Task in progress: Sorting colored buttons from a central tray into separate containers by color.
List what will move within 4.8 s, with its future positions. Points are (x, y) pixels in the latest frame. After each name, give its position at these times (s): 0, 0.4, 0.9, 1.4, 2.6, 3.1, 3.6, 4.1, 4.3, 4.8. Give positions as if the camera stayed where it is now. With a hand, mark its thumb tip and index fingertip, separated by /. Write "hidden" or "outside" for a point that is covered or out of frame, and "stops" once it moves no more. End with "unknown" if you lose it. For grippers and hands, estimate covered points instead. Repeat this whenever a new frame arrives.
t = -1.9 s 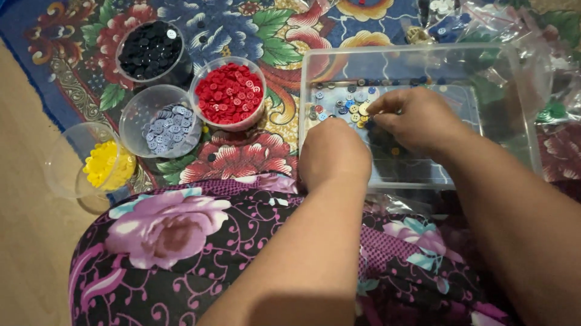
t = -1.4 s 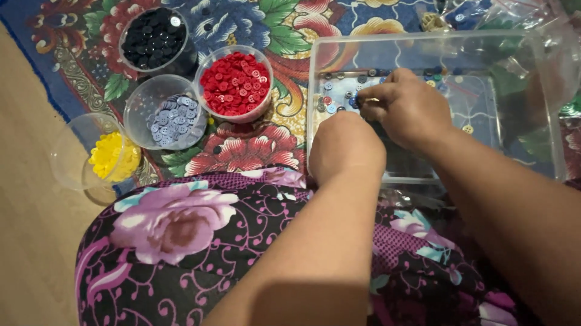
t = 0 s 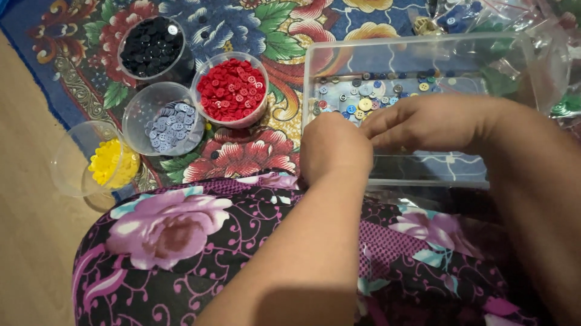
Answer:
left hand: (352, 141)/(345, 142) (356, 139)/(349, 140) (355, 134)/(352, 132) (359, 125)/(357, 127) (374, 121)/(360, 128) (373, 119)/(358, 125) (372, 117)/(358, 124) (365, 124)/(360, 126) (364, 124)/(362, 126) (368, 120)/(365, 125)
right hand: (376, 148)/(359, 154) (407, 100)/(381, 85) (419, 114)/(418, 105) (373, 119)/(371, 128) (407, 137)/(416, 127) (400, 136)/(411, 132) (417, 140)/(421, 131) (406, 157)/(408, 145) (405, 142)/(413, 138) (415, 90)/(426, 96)

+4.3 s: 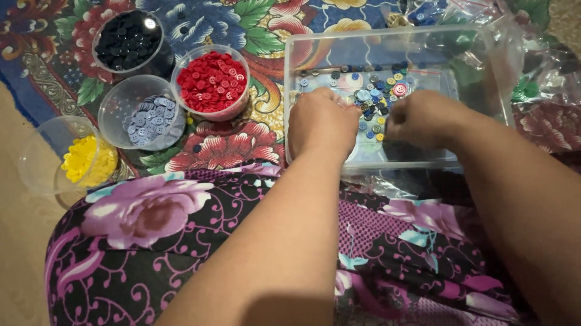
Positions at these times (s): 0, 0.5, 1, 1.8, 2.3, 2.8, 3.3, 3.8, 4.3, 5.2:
left hand: (346, 114)/(344, 117) (349, 111)/(346, 115) (350, 115)/(341, 116) (324, 87)/(335, 88) (331, 99)/(344, 103) (340, 103)/(346, 106) (350, 112)/(347, 117) (351, 114)/(337, 119) (348, 116)/(337, 120) (332, 119)/(328, 122)
right hand: (387, 134)/(394, 131) (392, 81)/(402, 86) (365, 109)/(356, 113) (381, 108)/(383, 102) (410, 101)/(403, 88) (417, 100)/(406, 97) (391, 101)/(398, 98) (404, 90)/(409, 86) (388, 98)/(393, 92) (361, 112)/(358, 109)

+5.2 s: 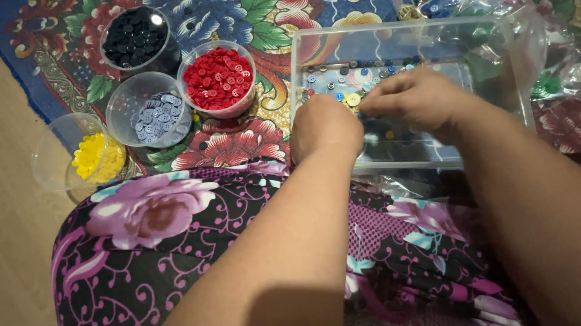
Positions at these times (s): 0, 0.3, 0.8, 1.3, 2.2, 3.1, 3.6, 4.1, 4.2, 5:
left hand: (336, 117)/(332, 120) (343, 124)/(339, 125) (349, 120)/(339, 123) (350, 114)/(336, 118) (349, 119)/(340, 124) (342, 116)/(332, 120) (348, 120)/(342, 118) (350, 119)/(342, 121) (350, 117)/(340, 120) (345, 120)/(340, 122)
right hand: (366, 111)/(364, 108) (415, 79)/(413, 66) (408, 75)/(416, 80) (351, 115)/(355, 121) (422, 102)/(429, 101) (362, 110)/(355, 112) (399, 112)/(398, 105) (408, 107)/(406, 95) (396, 112)/(394, 102) (368, 104)/(367, 105)

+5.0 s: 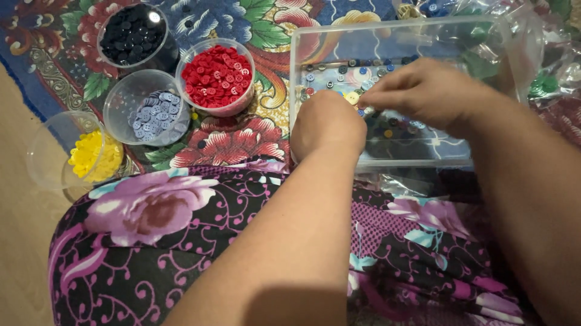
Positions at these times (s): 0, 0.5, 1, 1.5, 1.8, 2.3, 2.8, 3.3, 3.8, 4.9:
small clear zip bag of dark buttons: hidden hidden hidden hidden hidden hidden (374, 88) (365, 80) (362, 111) (371, 103)
left hand: (345, 119)/(340, 121) (349, 124)/(343, 123) (346, 119)/(342, 120) (351, 118)/(346, 119) (360, 106)/(337, 114) (357, 116)/(347, 122) (369, 88)/(372, 74) (352, 75)/(360, 56) (365, 86)/(363, 95) (353, 93)/(351, 90)
right hand: (368, 104)/(367, 104) (404, 105)/(409, 96) (399, 109)/(399, 105) (362, 109)/(362, 112) (355, 112)/(352, 116) (348, 117)/(359, 128) (403, 42)/(393, 51) (399, 84)/(397, 89) (376, 128)/(375, 127) (385, 93)/(382, 100)

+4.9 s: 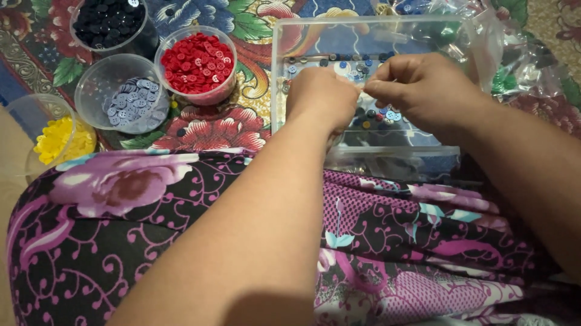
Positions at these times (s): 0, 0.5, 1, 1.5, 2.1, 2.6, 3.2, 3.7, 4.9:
small clear zip bag of dark buttons: (358, 98) (360, 100) (368, 93) (378, 76) (379, 72) (503, 11) hidden hidden hidden
small clear zip bag: hidden hidden hidden hidden hidden hidden (367, 88) (356, 106) (348, 114)
left hand: (342, 86)/(339, 85) (342, 91)/(343, 99) (362, 95)/(349, 104) (378, 80)/(367, 90) (365, 75)/(367, 87) (346, 85)/(343, 99) (355, 87)/(354, 96) (334, 120)/(335, 115) (360, 85)/(339, 113)
right hand: (371, 89)/(369, 95) (368, 88)/(365, 97) (380, 70)/(380, 77) (393, 58)/(394, 61) (386, 70)/(383, 58) (520, 11)/(515, 8) (387, 106)/(376, 98) (366, 99)/(351, 98) (362, 102)/(370, 96)

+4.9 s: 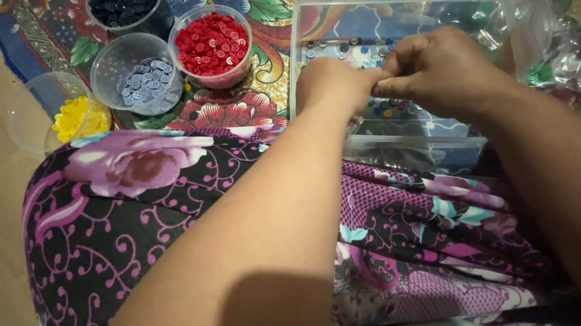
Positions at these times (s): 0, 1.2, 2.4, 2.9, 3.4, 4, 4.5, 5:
small clear zip bag: (365, 104) (372, 63) (377, 69) (363, 65) hidden hidden hidden (373, 90)
left hand: (380, 73)/(356, 102) (354, 71)/(345, 52) (368, 77)/(370, 62) (348, 81)/(353, 59) (352, 105)/(345, 102) (340, 111)/(332, 119) (353, 111)/(341, 114) (357, 108)/(358, 82)
right hand: (380, 92)/(388, 86) (387, 81)/(386, 81) (420, 105)/(421, 95) (395, 75)/(396, 75) (401, 98)/(402, 100) (312, 60)/(316, 61) (327, 44)/(321, 41) (428, 102)/(429, 92)

